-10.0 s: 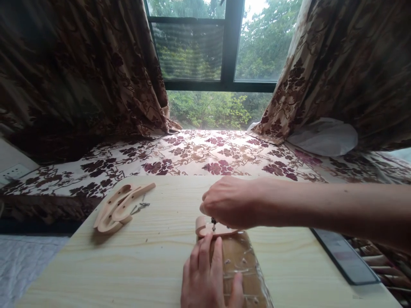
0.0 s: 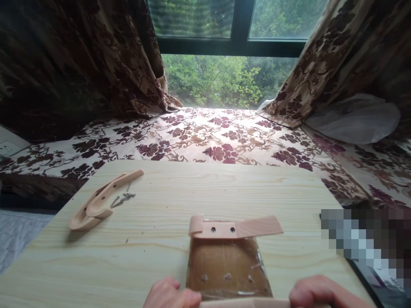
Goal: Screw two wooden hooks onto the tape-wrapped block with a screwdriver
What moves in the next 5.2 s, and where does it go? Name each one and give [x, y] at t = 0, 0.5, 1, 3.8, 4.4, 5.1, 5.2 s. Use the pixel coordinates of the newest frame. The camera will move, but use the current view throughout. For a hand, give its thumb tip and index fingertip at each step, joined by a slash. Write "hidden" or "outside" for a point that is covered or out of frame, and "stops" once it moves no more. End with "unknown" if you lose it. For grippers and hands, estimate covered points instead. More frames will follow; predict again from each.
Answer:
black-handled screwdriver: hidden hidden [327, 286] [308, 287] [299, 268] [289, 264] [288, 262]

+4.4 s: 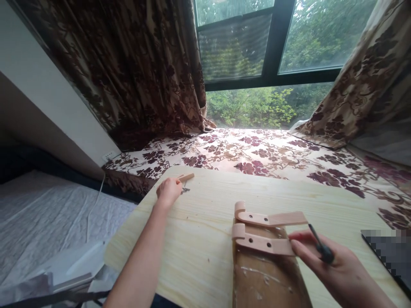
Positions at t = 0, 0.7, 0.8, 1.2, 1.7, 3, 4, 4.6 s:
black-handled screwdriver: [322, 246] [314, 244] [312, 241] [309, 240] [308, 237] [306, 236] [318, 253] [297, 242]
wooden hook: [263, 244] [262, 240] [260, 238] [264, 237] [263, 237] [278, 239] [281, 237] [277, 238]
small metal screw: hidden hidden [207, 175] [264, 219] [258, 213] hidden hidden hidden
left hand: [185, 184]/[179, 183] [198, 171]/[194, 171] [209, 172]/[205, 173] [261, 221]/[273, 216] [255, 217]/[259, 213] [271, 233]/[275, 244] [270, 232]/[269, 245] [271, 236]/[268, 244]
right hand: [293, 242]/[291, 244] [290, 238]/[287, 242] [290, 236]/[286, 242] [291, 236]/[288, 241] [292, 235]/[288, 240] [292, 234]/[288, 240] [331, 261]/[315, 260] [310, 248]/[307, 259]

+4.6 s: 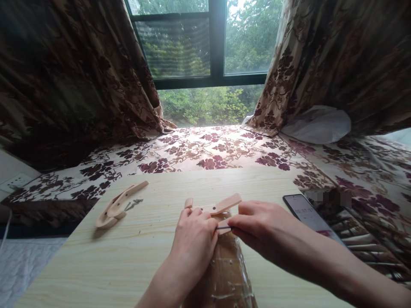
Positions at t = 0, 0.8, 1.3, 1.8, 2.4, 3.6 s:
black-handled screwdriver: [227, 228] [223, 223] [219, 223] [218, 222] hidden hidden
left hand: [217, 227]/[217, 236] [216, 226]/[217, 235] [216, 225]/[218, 233] [215, 222]/[219, 229] [214, 221]/[218, 229] [211, 221]/[219, 225]
right hand: [235, 229]/[234, 240] [234, 226]/[238, 237] [229, 220]/[236, 230] [228, 215]/[232, 225] unknown

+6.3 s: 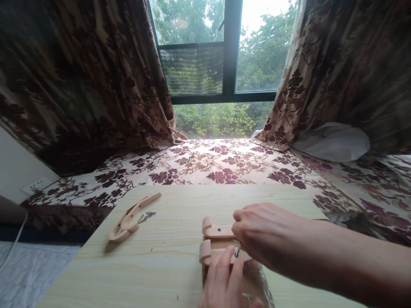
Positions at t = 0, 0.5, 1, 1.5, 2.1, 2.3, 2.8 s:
black-handled screwdriver: [238, 252] [238, 251] [238, 237] [240, 241] [243, 240] [239, 241] [240, 243]
wooden hook: [222, 254] [225, 257] [227, 251] [227, 253] stops
left hand: [253, 298]/[241, 258] [251, 288]/[241, 257] [244, 277]/[238, 251] stops
right hand: [246, 244]/[257, 256] [249, 243]/[250, 255] [249, 232]/[241, 235] [255, 237]/[248, 239] [253, 235]/[243, 237] [253, 230]/[256, 244] [251, 229]/[251, 241]

